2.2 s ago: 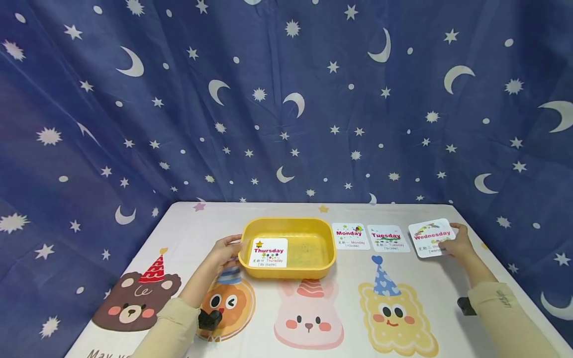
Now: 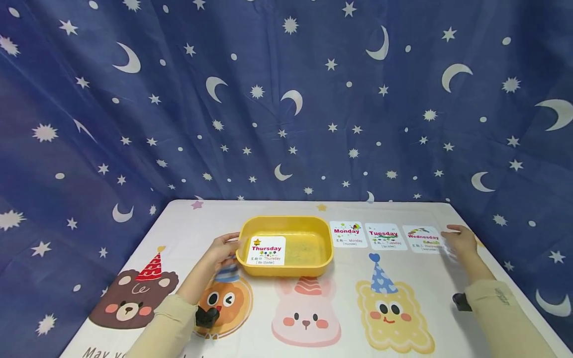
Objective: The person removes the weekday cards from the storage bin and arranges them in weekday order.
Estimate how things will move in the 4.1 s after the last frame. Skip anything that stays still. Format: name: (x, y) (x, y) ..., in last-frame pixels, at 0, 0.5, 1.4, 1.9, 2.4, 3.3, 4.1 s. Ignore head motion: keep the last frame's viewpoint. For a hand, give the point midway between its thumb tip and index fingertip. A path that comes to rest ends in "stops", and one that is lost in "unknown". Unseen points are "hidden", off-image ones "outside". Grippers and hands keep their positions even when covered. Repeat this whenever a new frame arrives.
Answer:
right hand: (441, 228) (385, 215) (283, 235) (277, 244) (275, 250) (276, 244) (274, 237)

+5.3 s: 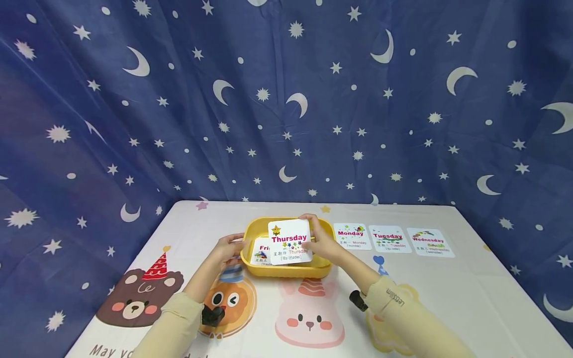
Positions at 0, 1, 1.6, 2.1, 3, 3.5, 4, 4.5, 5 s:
Thursday card: (290, 242) (346, 250) (368, 258) (364, 262) (360, 270) stops
right hand: (301, 231) (356, 240) (376, 249) (371, 254) (369, 262) (367, 263) (367, 264) (355, 243) (324, 231)

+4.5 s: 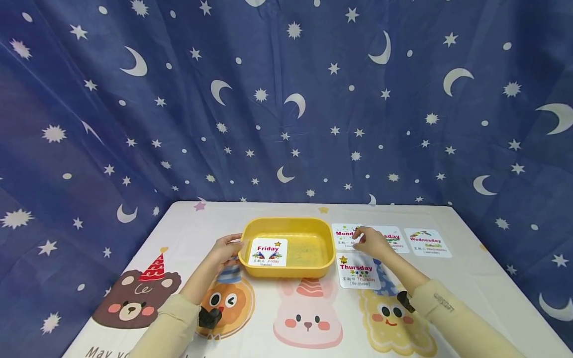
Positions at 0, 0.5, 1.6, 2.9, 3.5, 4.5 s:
Friday card: (269, 253) (269, 253) (269, 253) (269, 252) (271, 250) (279, 244)
right hand: (353, 244) (322, 231) (283, 236) (280, 250) (285, 246) (291, 237)

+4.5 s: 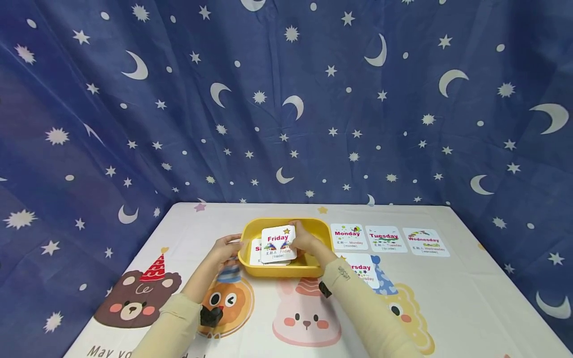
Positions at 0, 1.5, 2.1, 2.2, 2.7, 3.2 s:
Friday card: (278, 244) (305, 246) (336, 254) (341, 255) (380, 264) (399, 265)
right hand: (290, 237) (318, 233) (347, 242) (353, 243) (391, 255) (409, 257)

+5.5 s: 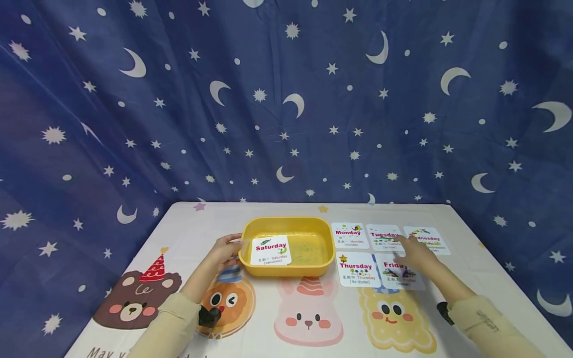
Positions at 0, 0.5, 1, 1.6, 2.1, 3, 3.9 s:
right hand: (394, 249) (344, 230) (301, 228) (276, 240) (273, 248) (276, 249) (275, 242)

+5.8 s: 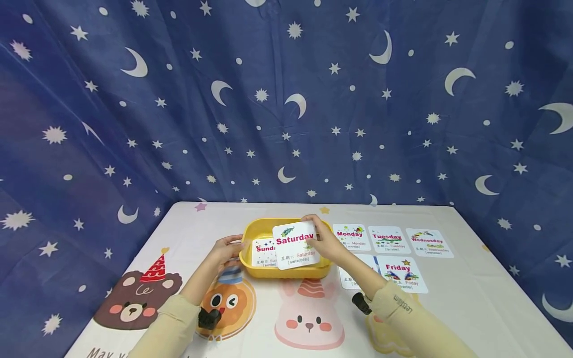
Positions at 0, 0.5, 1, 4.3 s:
Saturday card: (296, 245) (321, 253) (356, 258) hidden
right hand: (303, 231) (327, 238) (361, 243) unknown

